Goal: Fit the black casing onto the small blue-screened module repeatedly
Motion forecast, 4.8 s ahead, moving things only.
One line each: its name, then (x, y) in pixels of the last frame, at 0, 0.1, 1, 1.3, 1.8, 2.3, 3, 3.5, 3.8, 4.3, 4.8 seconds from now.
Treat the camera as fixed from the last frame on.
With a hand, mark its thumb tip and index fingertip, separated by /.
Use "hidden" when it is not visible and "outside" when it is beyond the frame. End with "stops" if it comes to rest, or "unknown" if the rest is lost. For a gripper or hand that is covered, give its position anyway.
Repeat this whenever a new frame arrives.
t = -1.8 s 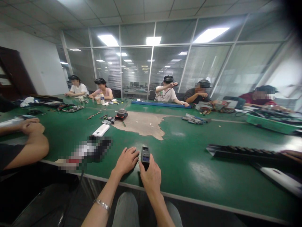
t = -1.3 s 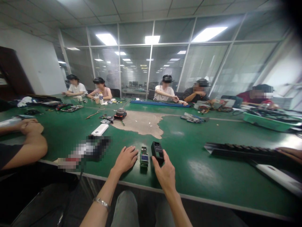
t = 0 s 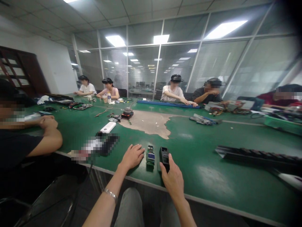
black plastic casing: (164, 158) (167, 159) (150, 152) (150, 154) (152, 155) (160, 143) (167, 157) (167, 157) (168, 158) (153, 149) (150, 152)
right hand: (163, 163)/(170, 154) (165, 162)/(173, 154) (148, 155)/(154, 147) (149, 160)/(154, 150) (147, 158)/(160, 149) (156, 147)/(168, 140) (165, 161)/(174, 154) (163, 162)/(176, 153) (165, 161)/(174, 155) (151, 151)/(160, 145) (149, 156)/(157, 149)

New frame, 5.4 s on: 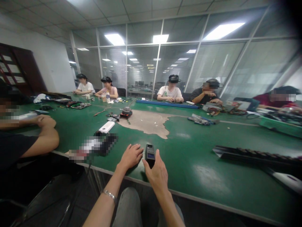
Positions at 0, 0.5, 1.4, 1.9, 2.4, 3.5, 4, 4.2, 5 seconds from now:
black plastic casing: (150, 154) (150, 152) (165, 158) (167, 157) (151, 150) (151, 153) (161, 146) (166, 153) (166, 157)
right hand: (147, 160)/(158, 150) (148, 155)/(157, 148) (161, 162)/(175, 154) (165, 160)/(173, 154) (149, 154)/(158, 146) (148, 156)/(157, 150) (157, 149)/(167, 144) (164, 155)/(173, 149) (163, 160)/(175, 152)

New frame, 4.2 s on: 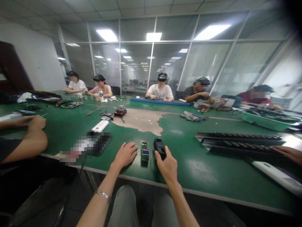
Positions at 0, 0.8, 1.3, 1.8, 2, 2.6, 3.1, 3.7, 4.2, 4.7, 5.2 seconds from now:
black plastic casing: (159, 149) (159, 153) (151, 146) (145, 148) (145, 150) (145, 151) (158, 147) (159, 153) (159, 154) (146, 146) (144, 151)
right hand: (157, 151)/(166, 146) (156, 157)/(167, 148) (149, 150)/(157, 141) (143, 151)/(151, 142) (143, 156)/(151, 146) (141, 155)/(151, 146) (154, 150)/(165, 143) (155, 158)/(165, 149) (157, 158)/(163, 148) (145, 149)/(153, 140) (142, 156)/(150, 146)

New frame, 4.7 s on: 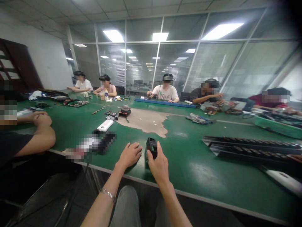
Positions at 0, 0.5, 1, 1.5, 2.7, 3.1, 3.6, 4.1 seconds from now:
black plastic casing: (151, 148) (149, 153) (150, 153) (160, 146) (164, 155) (166, 152) (150, 149) (150, 150)
right hand: (150, 151)/(159, 142) (147, 157)/(155, 147) (147, 157)/(157, 149) (156, 151)/(167, 144) (161, 159)/(170, 151) (163, 156)/(172, 150) (148, 151)/(157, 144) (148, 154)/(157, 147)

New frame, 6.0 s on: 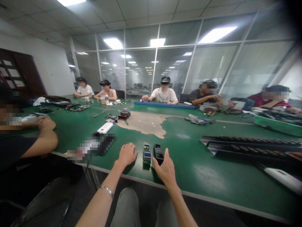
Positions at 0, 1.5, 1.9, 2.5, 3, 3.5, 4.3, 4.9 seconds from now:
black plastic casing: (159, 154) (146, 148) (145, 152) (146, 152) (147, 150) (158, 146) (161, 155) (156, 147)
right hand: (155, 157)/(167, 149) (143, 150)/(152, 144) (143, 155)/(152, 149) (143, 153)/(153, 148) (143, 154)/(153, 148) (155, 149)/(165, 142) (157, 158)/(168, 149) (153, 149)/(162, 142)

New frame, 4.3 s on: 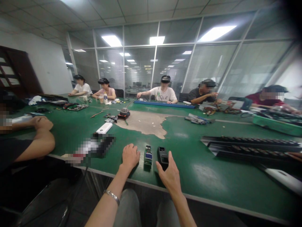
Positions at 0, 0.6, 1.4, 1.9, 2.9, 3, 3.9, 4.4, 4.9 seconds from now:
black plastic casing: (163, 158) (158, 150) (148, 153) (148, 154) (165, 158) (164, 158) (161, 152) (147, 150) (146, 153)
right hand: (159, 161)/(170, 152) (156, 153)/(164, 145) (145, 156)/(153, 149) (144, 158)/(155, 148) (161, 162)/(172, 154) (161, 162)/(172, 153) (159, 156)/(166, 147) (145, 152)/(151, 144) (144, 155)/(150, 147)

